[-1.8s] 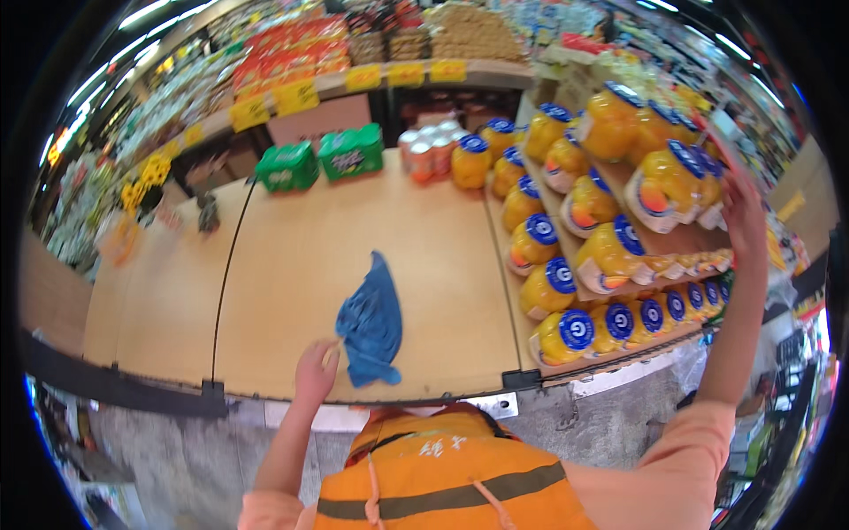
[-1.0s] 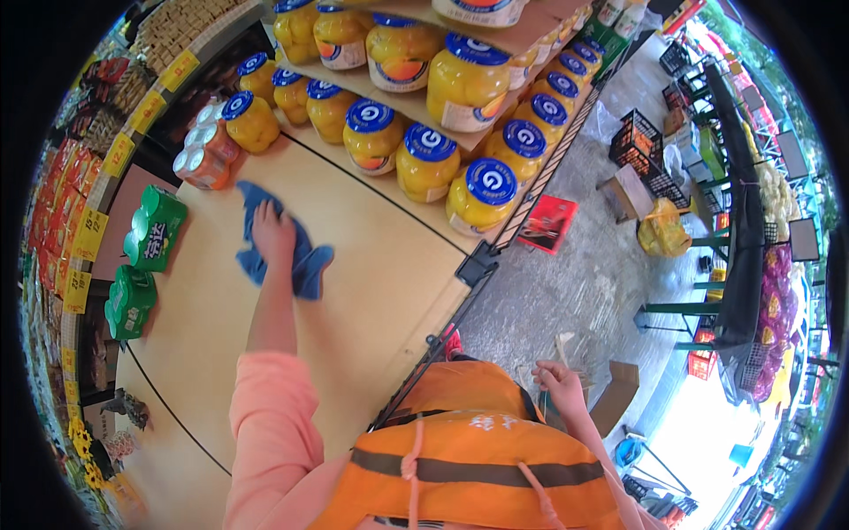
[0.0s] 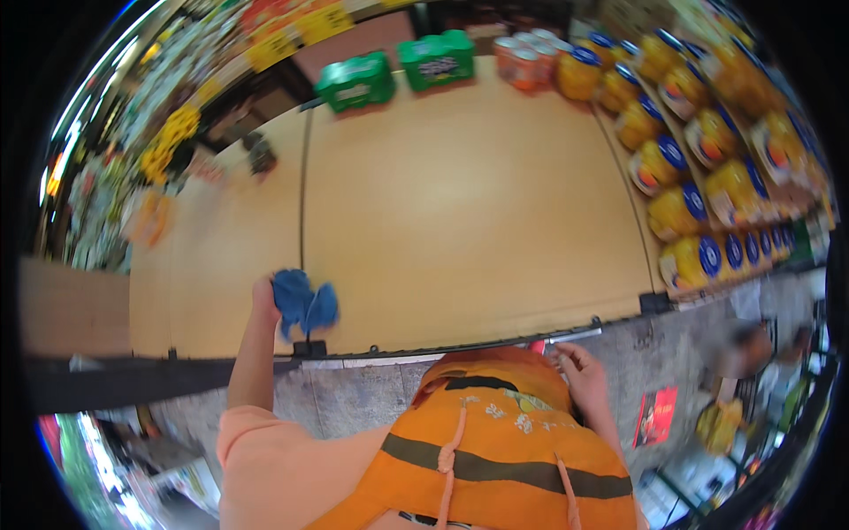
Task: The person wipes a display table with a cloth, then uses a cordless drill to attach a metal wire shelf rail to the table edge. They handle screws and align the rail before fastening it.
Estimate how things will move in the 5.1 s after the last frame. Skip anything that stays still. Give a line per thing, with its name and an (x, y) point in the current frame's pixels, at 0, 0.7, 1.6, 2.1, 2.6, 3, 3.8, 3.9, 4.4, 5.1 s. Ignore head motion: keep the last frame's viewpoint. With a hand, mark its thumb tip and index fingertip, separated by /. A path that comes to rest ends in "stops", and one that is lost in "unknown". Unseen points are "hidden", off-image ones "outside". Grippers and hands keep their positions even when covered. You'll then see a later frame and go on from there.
blue cloth: (304, 303) (434, 454) (387, 496) (418, 495) (430, 485) (422, 492) (410, 468) (417, 464) (422, 483) outside
orange and black cordless drill: hidden hidden hidden hidden hidden (399, 261) (416, 385) (415, 412) (404, 449) outside
left hand: (278, 276)/(285, 275) (441, 466)/(440, 453) (372, 494)/(376, 487) (399, 495)/(403, 488) (416, 484)/(418, 476) (410, 492)/(411, 484) (397, 454)/(408, 450) (398, 444)/(414, 439) (398, 471)/(408, 460) outside
right hand: (561, 359)/(557, 347) (446, 452)/(443, 446) (430, 306)/(425, 322) (429, 276)/(432, 274) (395, 267)/(397, 260) (387, 261)/(396, 252) (425, 401)/(420, 379) (429, 431)/(419, 407) (415, 340)/(415, 328) (411, 373)/(418, 366)

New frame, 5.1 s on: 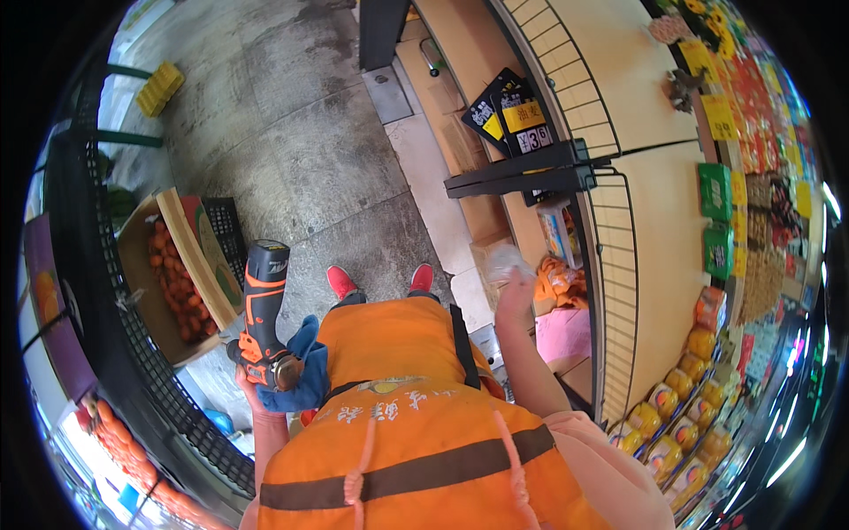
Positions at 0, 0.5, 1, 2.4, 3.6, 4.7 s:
blue cloth: (302, 378) (285, 393) (363, 412) (444, 493) hidden hidden
orange and black cordless drill: (263, 325) (299, 328) (356, 353) (458, 457) hidden hidden
small clear plastic bag of screws: (505, 264) (325, 339) (374, 378) (459, 472) hidden hidden
left hand: (234, 361)/(261, 340) (252, 353)/(285, 328) (317, 367)/(350, 347) (439, 463)/(451, 456) unknown
right hand: (514, 268)/(517, 271) (311, 349)/(303, 331) (449, 405)/(444, 390) (485, 484)/(483, 484) (499, 394)/(508, 392) (496, 385)/(493, 389)

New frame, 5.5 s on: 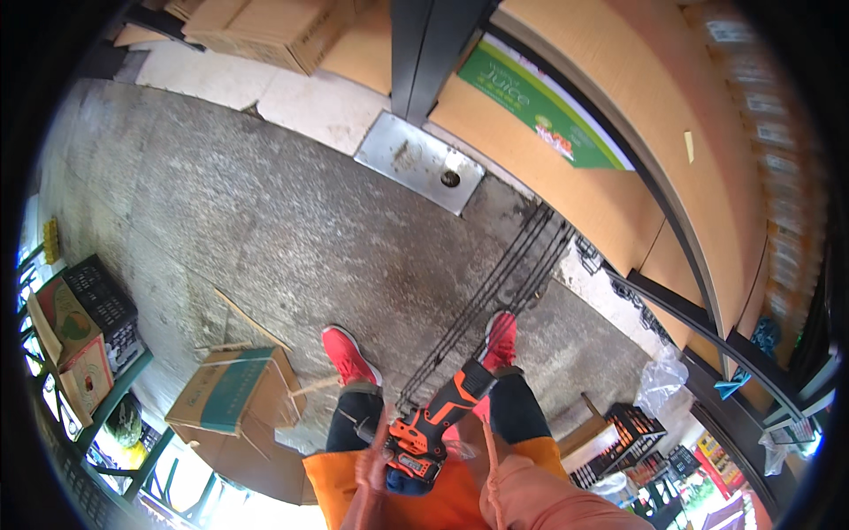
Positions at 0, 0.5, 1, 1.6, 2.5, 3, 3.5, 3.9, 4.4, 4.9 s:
black wire shelf rail: (488, 307) (496, 347) (534, 467) hidden hidden hidden hidden hidden hidden hidden
black wire shelf rail: (483, 302) (492, 341) (522, 451) hidden hidden hidden hidden hidden hidden hidden
right hand: (448, 385)/(444, 396) (461, 463)/(458, 473) (393, 486)/(391, 493) unknown

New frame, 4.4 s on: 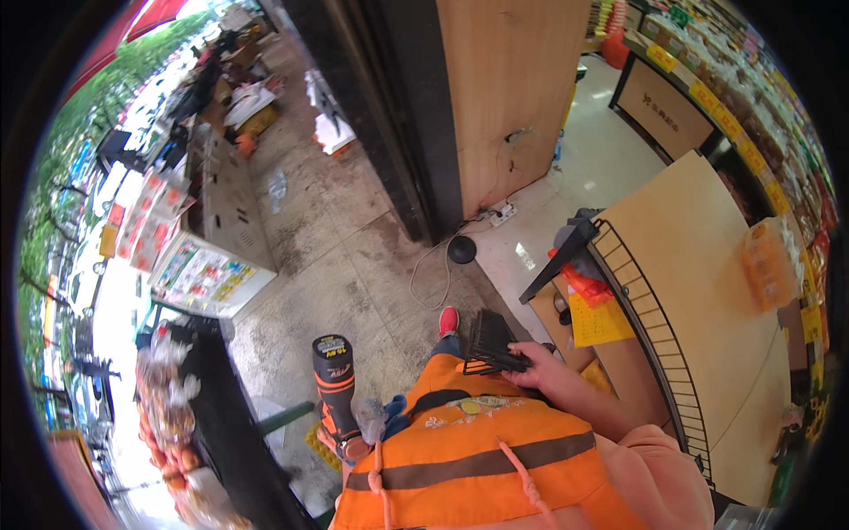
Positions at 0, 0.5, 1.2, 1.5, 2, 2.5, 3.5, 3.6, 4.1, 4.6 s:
blue cloth: hidden hidden hidden hidden hidden (637, 98) (723, 128) (735, 138) (771, 206) (792, 247)
orange and black cordless drill: hidden hidden hidden hidden hidden (653, 132) (727, 157) (738, 167) (773, 216) (789, 277)
small clear plastic bag of screws: hidden hidden hidden hidden hidden (665, 123) (732, 149) (742, 159) (778, 209) (795, 263)
black wire shelf rail: (491, 344) (549, 191) (691, 204) (696, 236) (703, 246) (707, 231) stops
black wire shelf rail: (488, 341) (554, 192) (695, 210) (700, 240) (708, 253) (712, 240) stops
shrink-wrapped pack of orange drink bottles: (769, 265) (769, 265) (769, 265) (769, 265) (769, 265) (769, 265) (769, 265) (769, 265) (769, 273) (762, 331)
right hand: (509, 346)/(514, 350) (584, 187)/(589, 193) (684, 212)/(681, 216) (676, 258)/(670, 262) (702, 259)/(708, 266) (697, 188)/(701, 192) (724, 188)/(729, 189) (747, 194)/(754, 196) (762, 264)/(773, 271) (759, 312)/(769, 319)

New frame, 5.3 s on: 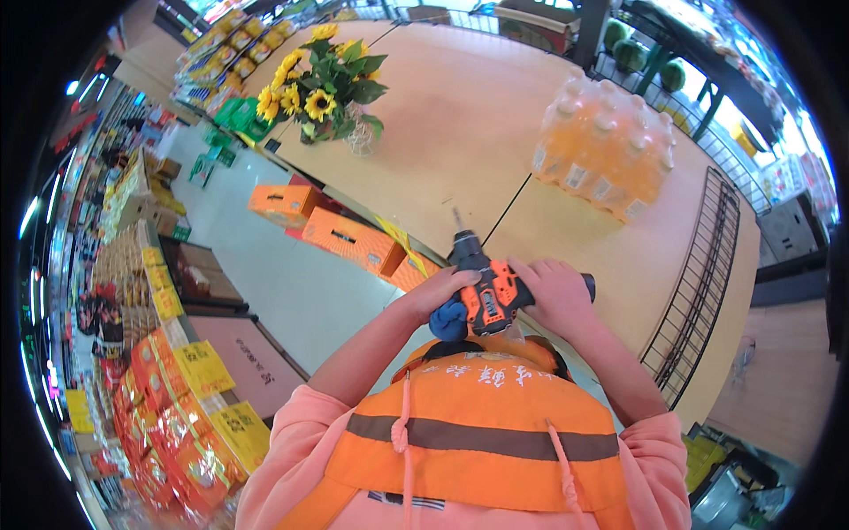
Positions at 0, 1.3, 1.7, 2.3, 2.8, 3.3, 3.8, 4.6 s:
blue cloth: (448, 319) (458, 155) (465, 164) (408, 178) (437, 164) stops
orange and black cordless drill: (497, 288) (524, 222) (522, 225) (521, 219) (523, 216) (522, 217) (516, 193) (534, 199)
black wire shelf rail: (703, 291) (703, 291) (703, 291) (703, 291) (703, 291) (698, 296) (694, 299) (647, 268)
black wire shelf rail: (696, 288) (696, 288) (696, 288) (696, 288) (696, 288) (690, 287) (688, 286) (652, 242)
left hand: (477, 273)/(485, 277) (443, 160)/(434, 142) (467, 190)/(481, 183) (395, 165)/(405, 152) (412, 196)/(419, 172) (540, 277)/(549, 247) (552, 251)/(554, 222) (574, 334)/(586, 295)
right hand: (525, 303)/(513, 261) (535, 244)/(540, 208) (537, 244)/(541, 209) (531, 240)/(537, 207) (640, 366)/(663, 371) (659, 377)/(680, 388) (665, 372)/(674, 379) (619, 317)/(637, 309)

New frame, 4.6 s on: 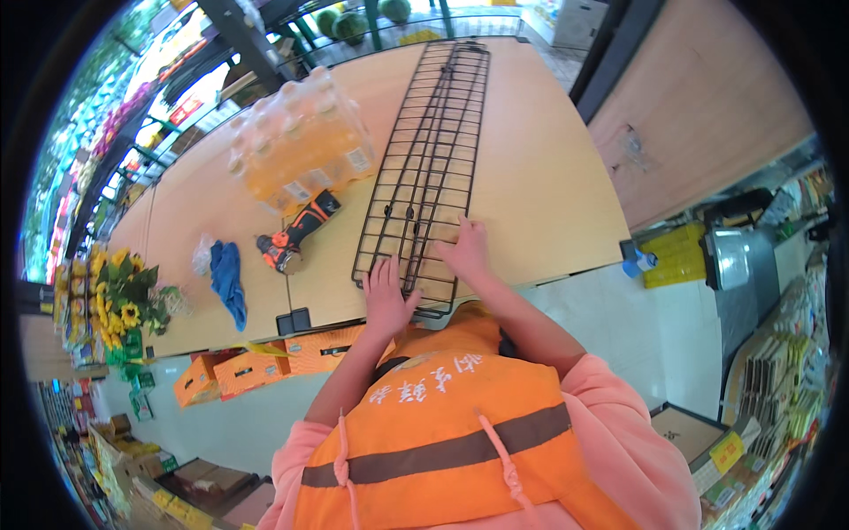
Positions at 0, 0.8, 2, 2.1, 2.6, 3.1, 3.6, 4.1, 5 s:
black wire shelf rail: (443, 179) (468, 193) (446, 270) (445, 275) (408, 318) (452, 325) (462, 279) (445, 287) (427, 260)
black wire shelf rail: (418, 159) (405, 130) (429, 141) stops
left hand: (419, 294)/(395, 258) (362, 247)/(355, 232) (269, 289)/(280, 291) (272, 286)/(286, 294) (246, 281)/(255, 303) (215, 289)/(229, 307) (236, 288)/(251, 300) (242, 305)/(251, 300) (293, 308)/(290, 296)
right hand: (442, 244)/(456, 220) (472, 260)/(464, 229) (395, 289)/(384, 282) (394, 293)/(380, 285) (512, 320)/(515, 302) (512, 328)/(526, 325) (535, 272)/(539, 260) (545, 268)/(551, 259) (580, 232)/(580, 235)

